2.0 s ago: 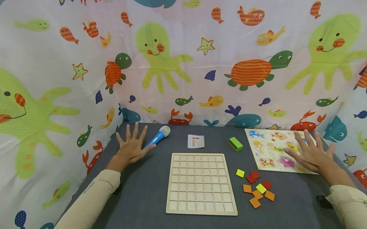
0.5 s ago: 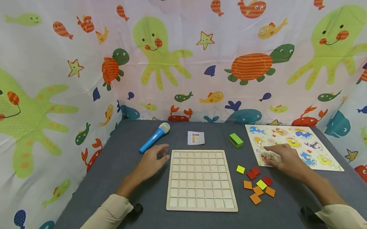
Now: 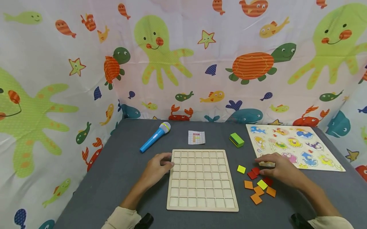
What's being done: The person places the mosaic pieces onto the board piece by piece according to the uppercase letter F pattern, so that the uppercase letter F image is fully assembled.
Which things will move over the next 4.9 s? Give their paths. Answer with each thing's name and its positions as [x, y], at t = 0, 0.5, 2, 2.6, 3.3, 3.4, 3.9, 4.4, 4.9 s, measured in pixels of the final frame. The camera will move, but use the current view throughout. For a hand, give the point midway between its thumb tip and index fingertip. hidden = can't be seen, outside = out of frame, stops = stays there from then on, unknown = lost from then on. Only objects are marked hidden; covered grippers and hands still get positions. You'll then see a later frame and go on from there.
red square mosaic tile: [256, 170] [256, 170] [241, 162] [227, 162] [213, 162] [210, 162] [204, 163] [196, 162] [192, 160]
right hand: [256, 165] [255, 170] [239, 162] [225, 161] [212, 162] [210, 162] [203, 163] [196, 161] [192, 160]

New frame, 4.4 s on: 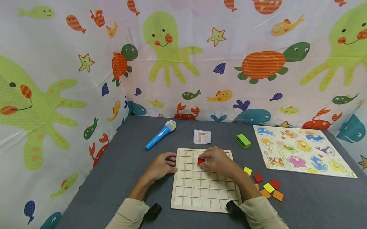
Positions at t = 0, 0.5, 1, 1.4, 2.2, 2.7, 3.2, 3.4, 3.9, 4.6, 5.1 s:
right hand: [201, 161] [197, 159] [197, 158] [197, 158] [210, 159] [224, 161] [237, 165] [242, 167] [250, 172] [257, 175] [258, 177]

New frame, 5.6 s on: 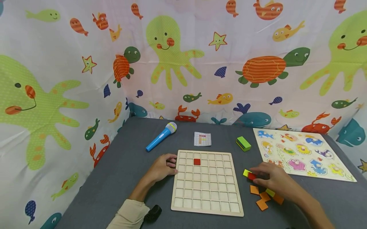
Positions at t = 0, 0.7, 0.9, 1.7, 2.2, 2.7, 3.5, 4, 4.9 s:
red square mosaic tile: [252, 176] [234, 170] [228, 168] [212, 162] [206, 162] stops
right hand: [250, 176] [233, 168] [228, 167] [213, 161] [206, 160] [205, 161] [211, 163] [222, 167] [247, 177]

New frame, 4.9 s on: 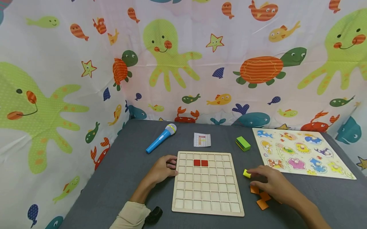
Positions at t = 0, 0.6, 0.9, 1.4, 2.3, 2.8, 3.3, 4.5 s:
red square mosaic tile: [275, 186] [275, 186] [275, 186] [275, 186] [276, 185] [274, 184] [262, 178] [232, 169]
right hand: [247, 177] [260, 182] [266, 184] [274, 183] [274, 183] [272, 183] [260, 178] [231, 168]

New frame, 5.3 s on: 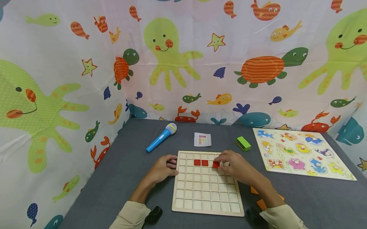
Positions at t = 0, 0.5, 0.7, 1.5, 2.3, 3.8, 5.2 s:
right hand: [217, 164] [213, 162] [213, 162] [215, 162] [233, 166] [252, 186] [248, 185]

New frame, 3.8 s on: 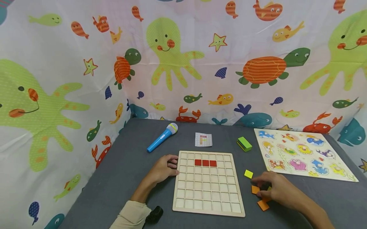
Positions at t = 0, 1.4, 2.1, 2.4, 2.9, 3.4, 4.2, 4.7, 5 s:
orange square mosaic tile: [256, 190] [252, 185] [239, 180] [232, 178] [223, 174] [212, 172] [201, 170] [199, 169] [198, 169]
right hand: [253, 187] [249, 185] [236, 180] [231, 177] [221, 174] [212, 173] [202, 170] stops

